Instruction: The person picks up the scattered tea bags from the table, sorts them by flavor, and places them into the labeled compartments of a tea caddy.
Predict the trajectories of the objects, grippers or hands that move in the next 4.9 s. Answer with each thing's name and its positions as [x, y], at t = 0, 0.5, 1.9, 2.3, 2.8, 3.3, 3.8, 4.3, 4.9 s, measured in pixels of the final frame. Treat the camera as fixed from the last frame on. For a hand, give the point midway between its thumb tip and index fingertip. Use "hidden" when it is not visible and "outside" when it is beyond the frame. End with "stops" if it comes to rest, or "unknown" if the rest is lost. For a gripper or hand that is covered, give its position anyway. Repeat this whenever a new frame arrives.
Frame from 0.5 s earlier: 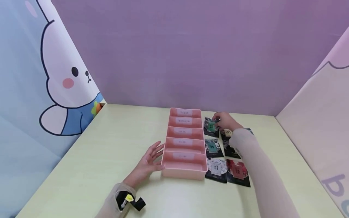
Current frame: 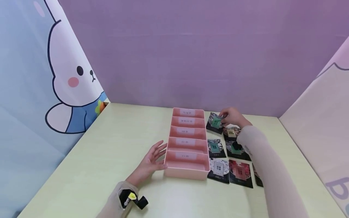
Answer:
green and black tea bag: [215, 122] [217, 117] [196, 135] stops
right hand: [219, 120] [222, 113] [201, 134] [201, 141] [201, 141] [200, 141] [210, 131] [224, 126] [232, 129]

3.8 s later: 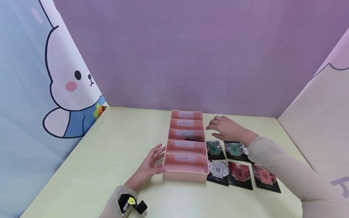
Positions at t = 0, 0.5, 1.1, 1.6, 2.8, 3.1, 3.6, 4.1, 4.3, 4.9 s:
yellow and black tea bag: [230, 134] [230, 134] [230, 134] [229, 134] [227, 129] [227, 129] [226, 128] [225, 126] [224, 125] [222, 120]
right hand: [208, 133] [223, 128] [231, 131] [230, 131] [232, 126] [232, 126] [230, 124] [230, 122] [229, 120] [228, 117]

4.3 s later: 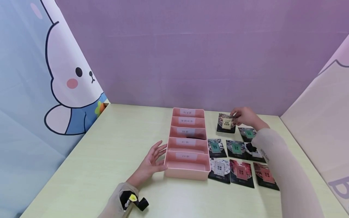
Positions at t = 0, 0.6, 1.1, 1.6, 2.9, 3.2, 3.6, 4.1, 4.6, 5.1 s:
yellow and black tea bag: [226, 124] [224, 119] [221, 112] [214, 109] [198, 105] [196, 110] [194, 116] hidden hidden hidden
right hand: [231, 119] [230, 115] [225, 109] [220, 105] [203, 102] [200, 107] [199, 116] [198, 120] [199, 119] [212, 116]

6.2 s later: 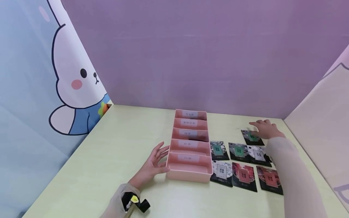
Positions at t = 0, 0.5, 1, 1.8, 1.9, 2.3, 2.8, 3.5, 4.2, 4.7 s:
green and black tea bag: [252, 137] [252, 137] [253, 137] [253, 137] [253, 137] [253, 137] [252, 134] [237, 124] [224, 118] [212, 118]
right hand: [250, 129] [252, 133] [252, 134] [254, 132] [256, 131] [257, 133] [256, 130] [244, 119] [232, 114] [220, 113]

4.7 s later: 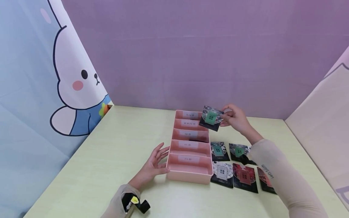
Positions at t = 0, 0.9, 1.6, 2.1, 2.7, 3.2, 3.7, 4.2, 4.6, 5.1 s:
green and black tea bag: [211, 118] [187, 131] [184, 136] [183, 139] hidden hidden hidden hidden hidden hidden
right hand: [220, 114] [194, 127] [188, 140] [188, 142] [198, 133] [215, 131] [219, 145] [220, 148] [219, 146] [221, 141]

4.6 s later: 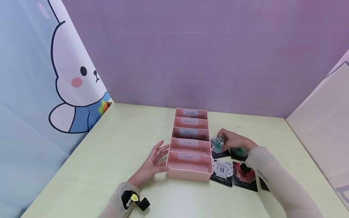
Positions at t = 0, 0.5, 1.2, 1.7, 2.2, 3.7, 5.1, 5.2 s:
teal, white and black tea bag: [219, 148] [220, 144] [221, 138] [222, 128] [221, 117] [202, 118] [201, 122] [201, 122]
right hand: [219, 144] [221, 140] [226, 133] [229, 125] [228, 114] [205, 120] [205, 127] [205, 127]

